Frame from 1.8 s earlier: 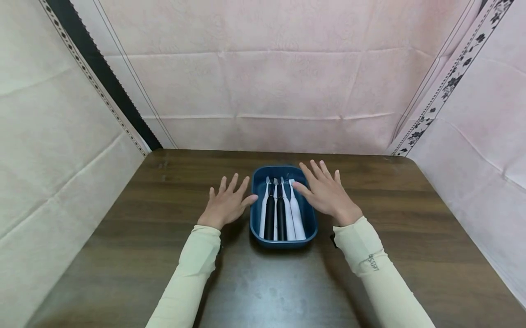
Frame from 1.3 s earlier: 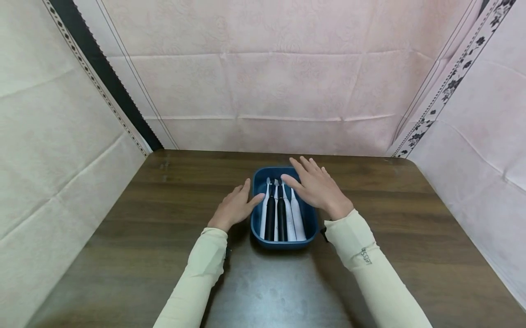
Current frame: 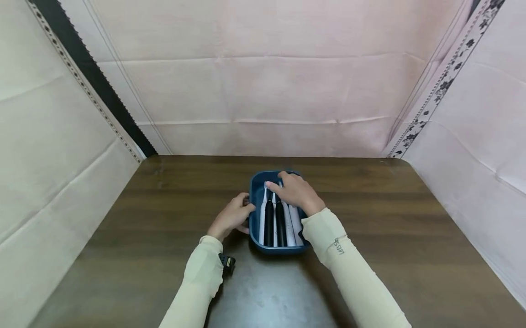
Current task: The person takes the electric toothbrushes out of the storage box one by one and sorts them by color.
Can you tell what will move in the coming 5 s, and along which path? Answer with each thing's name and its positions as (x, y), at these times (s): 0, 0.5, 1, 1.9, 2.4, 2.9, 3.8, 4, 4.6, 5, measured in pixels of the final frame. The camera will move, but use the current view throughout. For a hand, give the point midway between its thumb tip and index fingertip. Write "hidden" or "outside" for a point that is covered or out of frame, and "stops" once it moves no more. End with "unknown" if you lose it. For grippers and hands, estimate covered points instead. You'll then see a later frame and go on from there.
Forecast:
black electric toothbrush: (280, 219) (280, 219) (281, 219) (279, 220) (280, 219) (281, 213) (284, 191) (286, 182) (285, 172) (285, 167)
right hand: (271, 179) (272, 188) (273, 201) (273, 200) (273, 201) (276, 190) (281, 167) (285, 159) (285, 149) (286, 148)

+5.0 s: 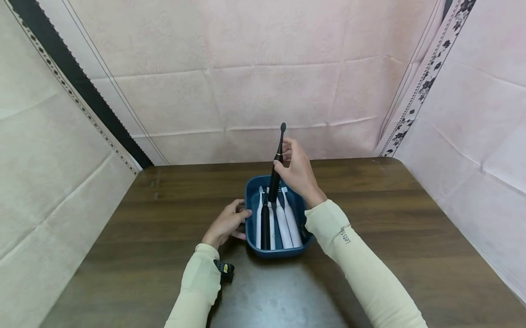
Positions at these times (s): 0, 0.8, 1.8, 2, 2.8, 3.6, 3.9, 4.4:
black electric toothbrush: (277, 169) (288, 167) (303, 163) (307, 162) (317, 167) (314, 173) stops
right hand: (276, 151) (286, 151) (303, 148) (307, 147) (317, 154) (313, 162) stops

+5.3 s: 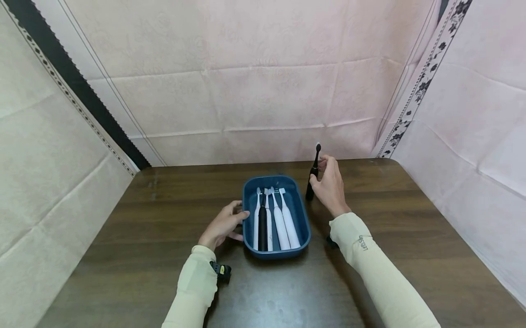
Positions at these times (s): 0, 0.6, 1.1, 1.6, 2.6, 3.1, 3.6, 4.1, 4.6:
right hand: (314, 166) (314, 165) (297, 162) (280, 156) (263, 174) (260, 185) (259, 193) (259, 199) (259, 212)

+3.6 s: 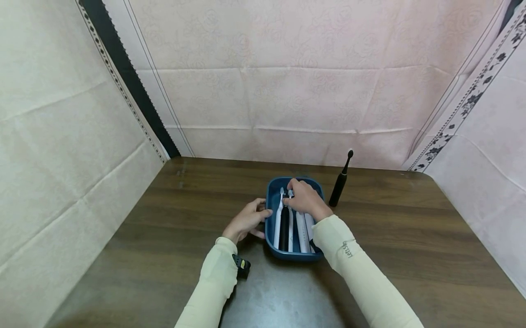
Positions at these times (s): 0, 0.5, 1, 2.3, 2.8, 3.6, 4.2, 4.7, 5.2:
black electric toothbrush: (284, 222) (284, 222) (285, 223) (287, 221) (286, 219) (287, 215) (287, 208) (292, 194) (299, 183)
right hand: (283, 194) (282, 199) (281, 213) (282, 211) (282, 205) (280, 196) (282, 188) (291, 176) (298, 168)

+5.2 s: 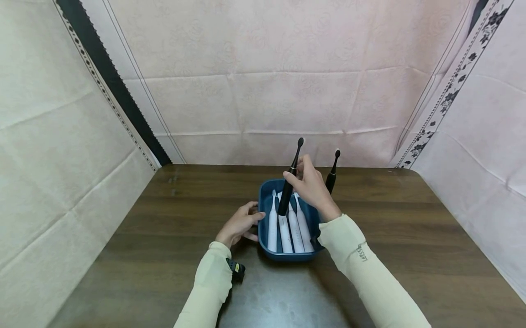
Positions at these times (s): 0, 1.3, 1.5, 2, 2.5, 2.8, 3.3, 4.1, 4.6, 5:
black electric toothbrush: (289, 183) (319, 178) (324, 177) (338, 176) (345, 178) (349, 179) (349, 178) (346, 177) stops
right hand: (288, 169) (316, 165) (321, 164) (333, 164) (344, 166) (348, 167) (346, 167) (344, 167) (342, 170) (342, 173)

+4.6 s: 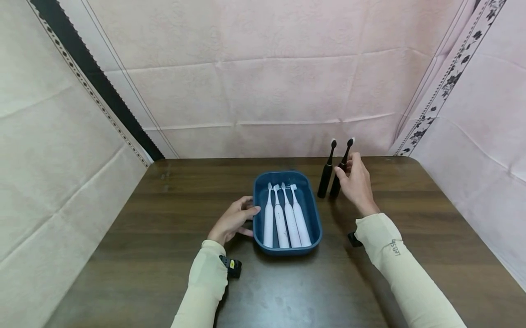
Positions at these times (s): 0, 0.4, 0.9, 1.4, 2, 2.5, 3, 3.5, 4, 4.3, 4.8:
right hand: (338, 162) (338, 165) (339, 166) (339, 167) (344, 167) (346, 175) (331, 177) (306, 173) (293, 170) (288, 166) (279, 168)

